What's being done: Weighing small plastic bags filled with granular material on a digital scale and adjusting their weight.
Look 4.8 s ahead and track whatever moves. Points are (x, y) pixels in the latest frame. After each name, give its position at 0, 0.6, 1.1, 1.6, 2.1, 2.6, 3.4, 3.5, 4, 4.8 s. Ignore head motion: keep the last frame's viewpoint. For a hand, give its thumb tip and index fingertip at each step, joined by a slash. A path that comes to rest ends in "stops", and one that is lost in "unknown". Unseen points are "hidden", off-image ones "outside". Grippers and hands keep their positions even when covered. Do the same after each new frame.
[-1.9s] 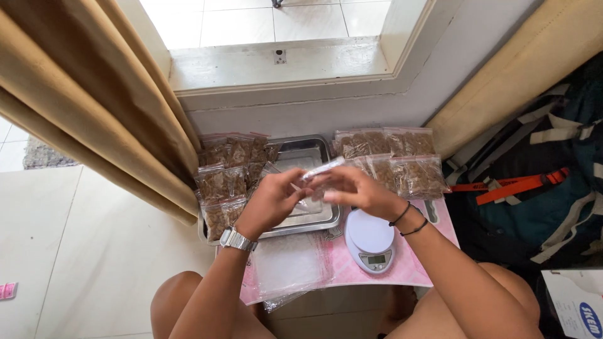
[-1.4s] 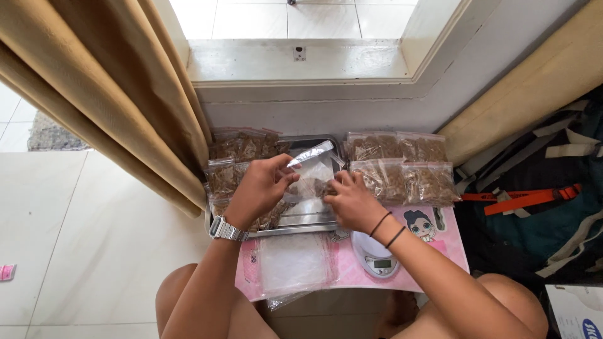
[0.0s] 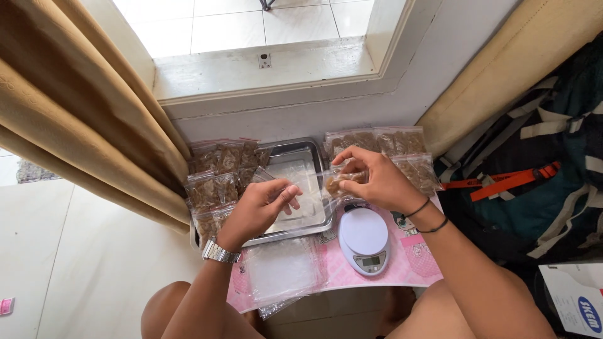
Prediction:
large clear plastic bag: (309, 190) (318, 203) (325, 205) (324, 204) (325, 205) (325, 205) (316, 194) stops
small zip bag of brown granules: (339, 183) (327, 197) (329, 199) (325, 196) (326, 196) (328, 197) (357, 226) (359, 226) (358, 225) (352, 240)
left hand: (296, 187)/(300, 200) (325, 218)/(327, 211) (345, 219)/(334, 221) (338, 213)/(333, 213) (344, 212)/(341, 214) (343, 219)/(339, 216) (309, 205)/(311, 200) stops
right hand: (343, 184)/(332, 163) (329, 197)/(324, 161) (329, 187)/(324, 162) (328, 196)/(323, 159) (326, 187)/(325, 158) (330, 192)/(325, 156) (367, 222)/(362, 215) (372, 217)/(368, 212) (366, 225)/(361, 210) (353, 230)/(352, 237)

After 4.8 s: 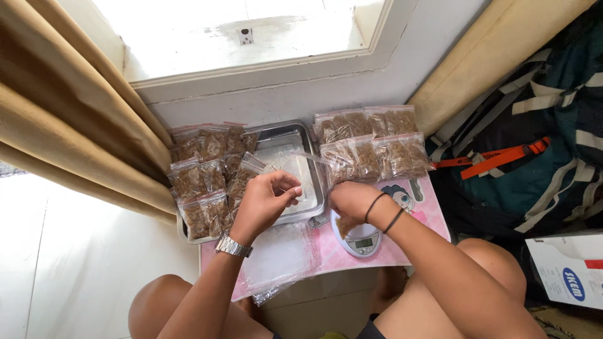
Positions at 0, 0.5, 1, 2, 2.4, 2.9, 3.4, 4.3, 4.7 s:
large clear plastic bag: (306, 177) (308, 180) (315, 191) (320, 194) (319, 198) (319, 199) (315, 206) (318, 177) (313, 179)
small zip bag of brown granules: (345, 223) (328, 156) (327, 182) (321, 186) (318, 190) (318, 190) (310, 195) (315, 170) (303, 172)
left hand: (298, 191)/(301, 185) (302, 199)/(302, 187) (315, 203)/(314, 189) (341, 201)/(338, 201) (335, 202)/(326, 202) (338, 201)/(331, 196) (331, 200)/(326, 188) (303, 170)/(320, 172) (315, 174)/(325, 173)
right hand: (346, 213)/(345, 220) (341, 167)/(340, 157) (334, 185)/(324, 164) (324, 182)/(318, 153) (326, 186)/(312, 161) (331, 177)/(311, 151) (316, 204)/(297, 167) (327, 165)/(320, 129) (325, 170)/(318, 136)

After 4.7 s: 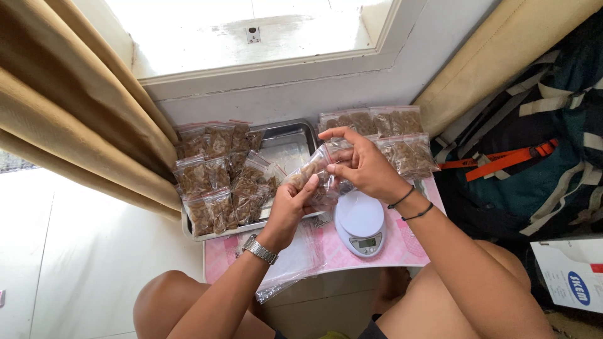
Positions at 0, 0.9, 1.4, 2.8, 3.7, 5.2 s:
large clear plastic bag: (317, 179) (310, 168) (266, 133) (260, 147) (263, 145) (274, 153)
small zip bag of brown granules: (307, 171) (291, 163) (241, 135) (233, 140) (236, 139) (248, 144)
small zip bag of brown granules: hidden hidden hidden hidden (276, 193) (323, 201)
left hand: (319, 174)/(329, 172) (298, 169)/(302, 162) (245, 143)/(253, 144) (238, 145)/(243, 144) (242, 147)/(248, 145) (255, 148)/(257, 146)
right hand: (329, 170)/(322, 136) (342, 140)/(347, 119) (315, 161)/(313, 148) (272, 215)/(285, 210) (287, 210)/(276, 197) (323, 207)/(317, 204)

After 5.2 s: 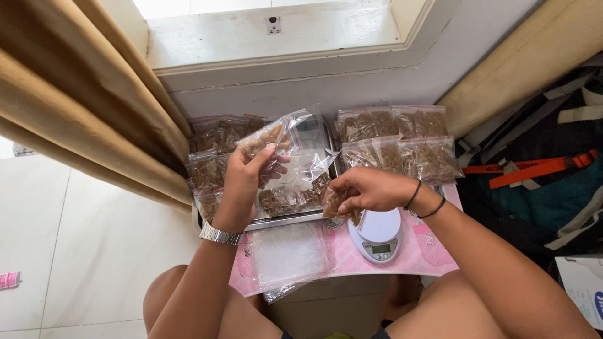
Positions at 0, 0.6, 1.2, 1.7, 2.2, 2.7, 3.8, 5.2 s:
large clear plastic bag: (292, 151) (305, 165) (310, 167) (310, 166) (310, 165) (308, 165) (306, 166) (308, 170)
small zip bag of brown granules: (266, 140) (280, 150) (288, 152) (288, 152) (288, 151) (286, 152) (283, 152) (289, 153)
small zip bag of brown granules: (340, 202) (362, 198) (370, 205) (377, 218) (377, 217) (376, 218) (374, 216) (363, 201)
left hand: (272, 145)/(274, 142) (289, 156)/(290, 144) (297, 159)/(295, 145) (298, 159)/(297, 146) (296, 158)/(295, 146) (295, 158)/(294, 147) (294, 156)/(293, 144) (298, 161)/(298, 148)
right hand: (340, 209)/(333, 205) (358, 204)/(350, 200) (367, 220)/(369, 212) (372, 211)/(362, 199) (371, 207)/(369, 194) (375, 217)/(370, 202) (375, 224)/(372, 202) (379, 209)/(366, 203)

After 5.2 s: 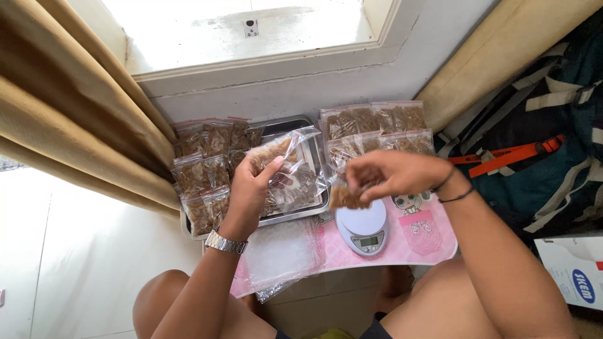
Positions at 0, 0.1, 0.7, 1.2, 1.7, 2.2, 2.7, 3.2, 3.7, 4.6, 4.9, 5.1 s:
large clear plastic bag: (292, 168) (293, 168) (305, 180) (319, 175) (319, 178) (322, 179) (319, 179) (311, 175) (311, 176) (296, 166) (280, 145) (267, 142)
small zip bag of brown granules: (272, 152) (275, 153) (300, 171) (305, 166) (301, 168) (302, 170) (302, 171) (294, 167) (299, 166) (280, 158) (252, 143) (236, 144)
small zip bag of brown granules: (347, 195) (351, 172) (348, 181) (335, 167) (326, 177) (324, 182) (322, 181) (318, 176) (309, 177) (296, 171) (271, 156) (258, 154)
left hand: (282, 159)/(282, 147) (284, 160)/(283, 149) (305, 168)/(311, 165) (307, 174)/(314, 168) (301, 177)/(306, 176) (296, 178)/(305, 177) (310, 179)/(314, 173) (317, 179)/(300, 169) (321, 183)/(307, 171) (300, 168)/(286, 157) (268, 156)/(256, 147) (253, 154)/(242, 145)
right hand: (362, 202)/(350, 196) (366, 173)/(355, 167) (361, 181)/(351, 166) (351, 159)/(350, 132) (343, 165)/(345, 142) (340, 171)/(343, 150) (338, 171)/(341, 149) (334, 163)/(343, 139) (327, 173)/(333, 141) (329, 151)/(332, 124) (338, 156)/(337, 152) (328, 179)/(317, 178)

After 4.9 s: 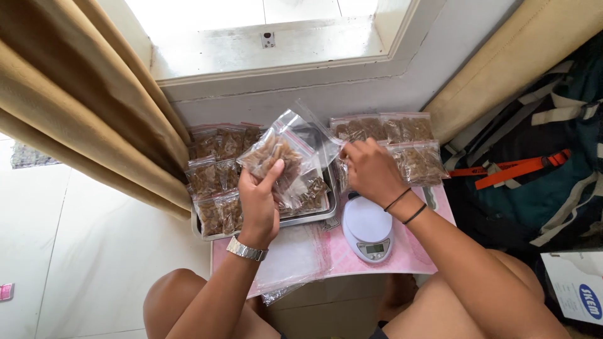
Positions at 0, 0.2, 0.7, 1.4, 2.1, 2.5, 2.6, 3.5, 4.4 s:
large clear plastic bag: (292, 151) (280, 147) (281, 146) (289, 153) (293, 159) (294, 160) (294, 160) (301, 162) (301, 162)
small zip bag of brown granules: (266, 148) (251, 148) (250, 148) (266, 151) (276, 154) (278, 155) (277, 156) (285, 157) (286, 158)
small zip bag of brown granules: (284, 160) (271, 158) (271, 158) (287, 163) (295, 167) (297, 167) (296, 167) (304, 169) (305, 169)
small zip bag of brown granules: (315, 191) (315, 191) (308, 193) (326, 200) (341, 185) (345, 185) (345, 187) (369, 212) (368, 212)
left hand: (280, 160)/(269, 151) (266, 158)/(256, 149) (268, 157)/(257, 148) (284, 162)/(273, 153) (292, 166)/(281, 155) (292, 168)/(281, 157) (292, 167)/(281, 157) (301, 169)/(289, 157) (302, 171)/(291, 159)
right hand: (347, 163)/(346, 159) (336, 186)/(325, 184) (328, 196)/(319, 192) (334, 211)/(319, 198) (337, 205)/(336, 191) (340, 208)/(341, 197) (346, 212)/(346, 192) (372, 216)/(367, 213) (374, 210)/(366, 203)

